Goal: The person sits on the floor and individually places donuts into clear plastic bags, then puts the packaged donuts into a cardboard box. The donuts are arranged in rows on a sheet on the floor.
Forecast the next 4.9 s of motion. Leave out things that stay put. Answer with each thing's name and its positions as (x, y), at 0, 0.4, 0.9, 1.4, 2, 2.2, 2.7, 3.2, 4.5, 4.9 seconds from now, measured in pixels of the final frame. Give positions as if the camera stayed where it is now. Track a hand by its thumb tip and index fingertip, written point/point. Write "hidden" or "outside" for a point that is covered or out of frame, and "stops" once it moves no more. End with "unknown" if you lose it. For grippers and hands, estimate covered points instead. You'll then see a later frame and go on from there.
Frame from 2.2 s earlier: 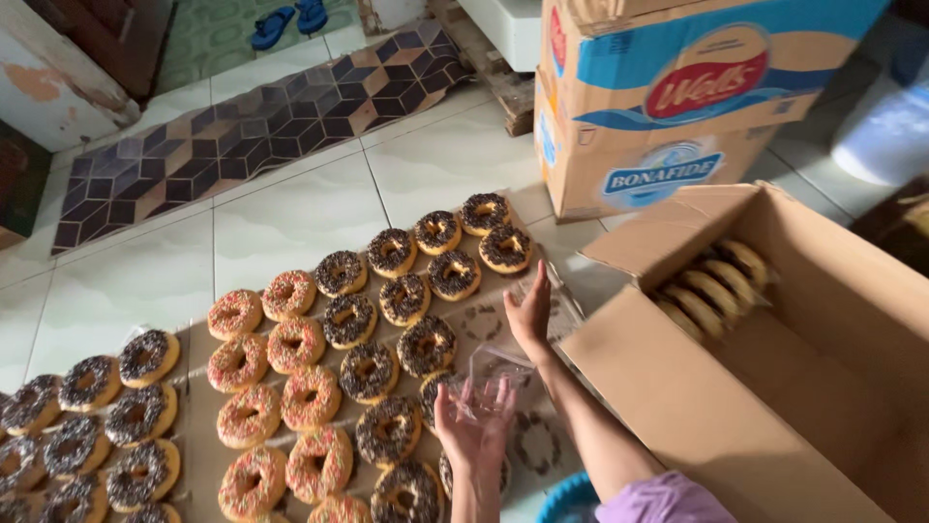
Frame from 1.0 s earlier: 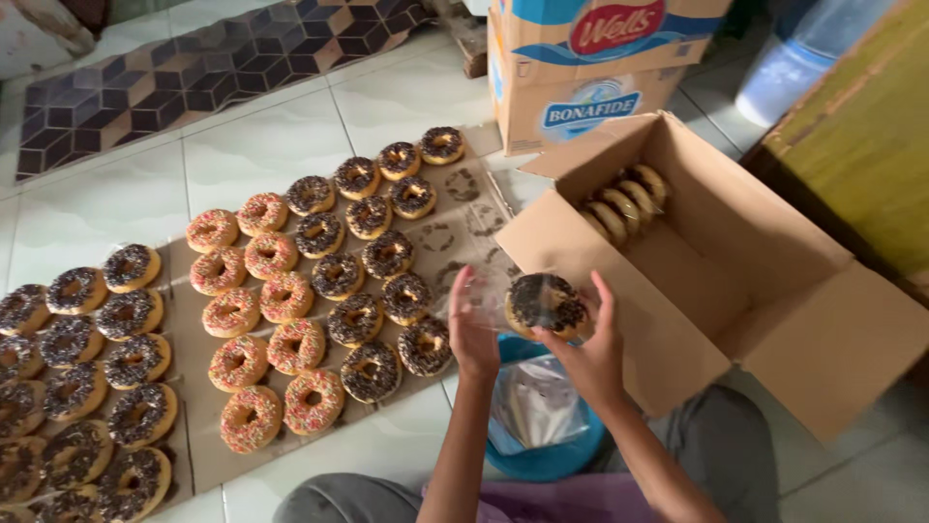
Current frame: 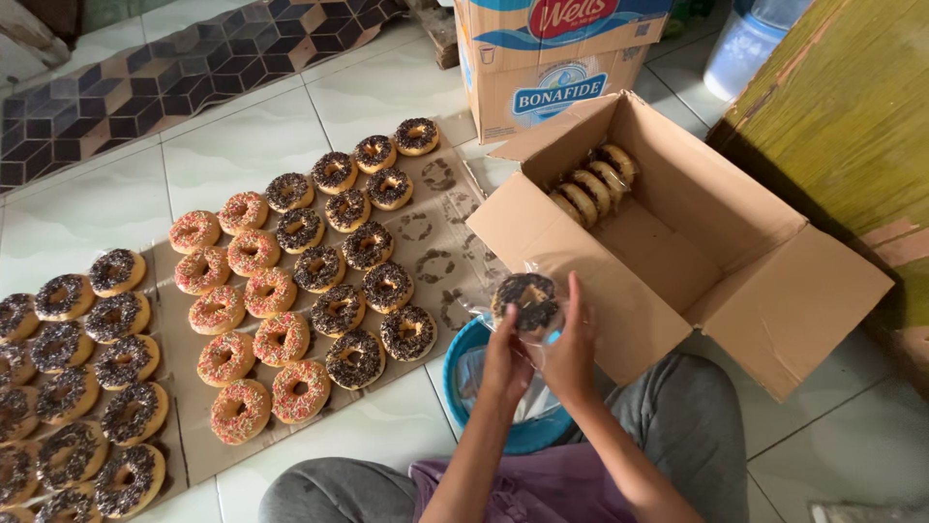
chocolate sprinkle donut: (525, 302) (515, 296) (486, 301) (485, 327) (488, 328) (460, 318) (476, 317) (482, 321) (510, 344) (511, 343)
clear plastic bag: (523, 311) (519, 307) (497, 308) (485, 335) (487, 336) (462, 326) (477, 326) (482, 327) (508, 334) (510, 334)
left hand: (507, 307)/(523, 292) (517, 311)/(521, 293) (508, 328)/(493, 305) (435, 321)/(484, 302) (449, 313)/(481, 303) (421, 313)/(456, 295) (436, 306)/(470, 294) (445, 309)/(473, 299) (470, 326)/(477, 324) (469, 310)/(468, 312)
right hand: (514, 333)/(573, 275) (514, 327)/(561, 273) (537, 317)/(535, 319) (499, 384)/(496, 375) (481, 418)/(491, 408) (485, 413)/(485, 405) (481, 387)/(485, 379) (480, 386)/(488, 380) (530, 305)/(534, 305) (550, 321)/(543, 321)

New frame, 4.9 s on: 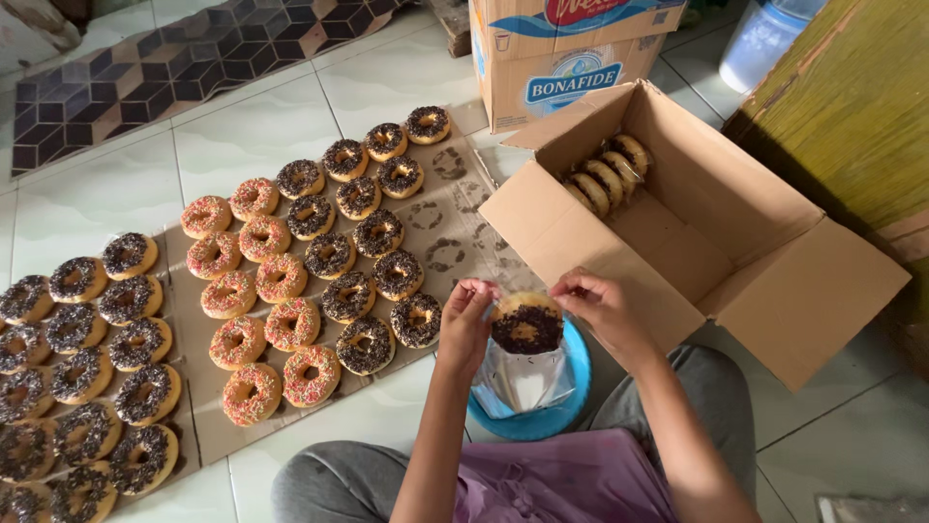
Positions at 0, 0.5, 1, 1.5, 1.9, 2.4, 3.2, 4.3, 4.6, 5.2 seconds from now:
chocolate sprinkle donut: (525, 323) (530, 314) (554, 310) (545, 318) (552, 293) (648, 177) hidden hidden hidden hidden
clear plastic bag: (524, 314) (529, 307) (554, 306) (545, 315) (553, 289) (644, 173) hidden hidden hidden hidden
left hand: (484, 289)/(483, 291) (493, 286)/(488, 287) (475, 287)/(472, 292) (461, 277)/(486, 275) (530, 271)/(532, 260) (534, 256)/(535, 260) (540, 329)/(529, 319) (504, 357)/(506, 333) (514, 364)/(499, 349) (490, 357)/(491, 343)
right hand: (564, 302)/(557, 302) (571, 300)/(557, 285) (586, 272)/(577, 276) (584, 283)/(581, 283) (618, 269)/(608, 268) (642, 203)/(660, 185) (611, 256)/(618, 253) (540, 335)/(541, 329) (557, 328)/(556, 323) (534, 340)/(531, 339)

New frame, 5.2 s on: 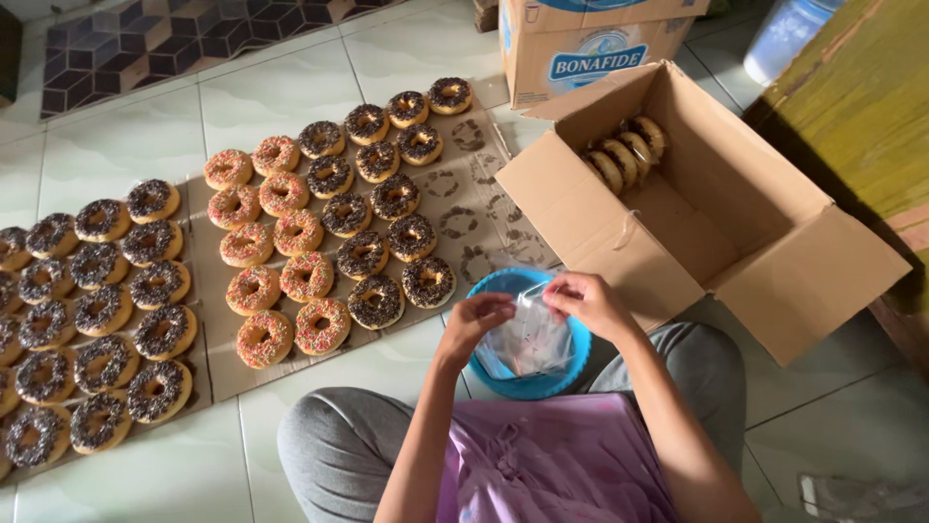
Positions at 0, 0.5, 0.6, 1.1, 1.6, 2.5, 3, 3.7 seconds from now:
clear plastic bag: (528, 325) (530, 311) (532, 312) (526, 332) (503, 300) (486, 301) (422, 233) (404, 182)
chocolate sprinkle donut: (420, 144) (420, 144) (420, 144) (420, 144) (420, 144) (420, 144) (420, 144) (445, 142)
left hand: (504, 311)/(506, 298) (505, 288)/(510, 302) (510, 289)/(516, 301) (517, 277)/(517, 287) (508, 272)/(526, 279) (478, 277)/(479, 264) (381, 224)/(401, 223) (353, 177)/(388, 176)
right hand: (548, 297)/(545, 296) (556, 270)/(539, 273) (553, 268)/(542, 274) (537, 262)/(540, 286) (538, 276)/(500, 297) (459, 339)/(469, 275) (471, 187)/(478, 168) (430, 143)/(472, 123)

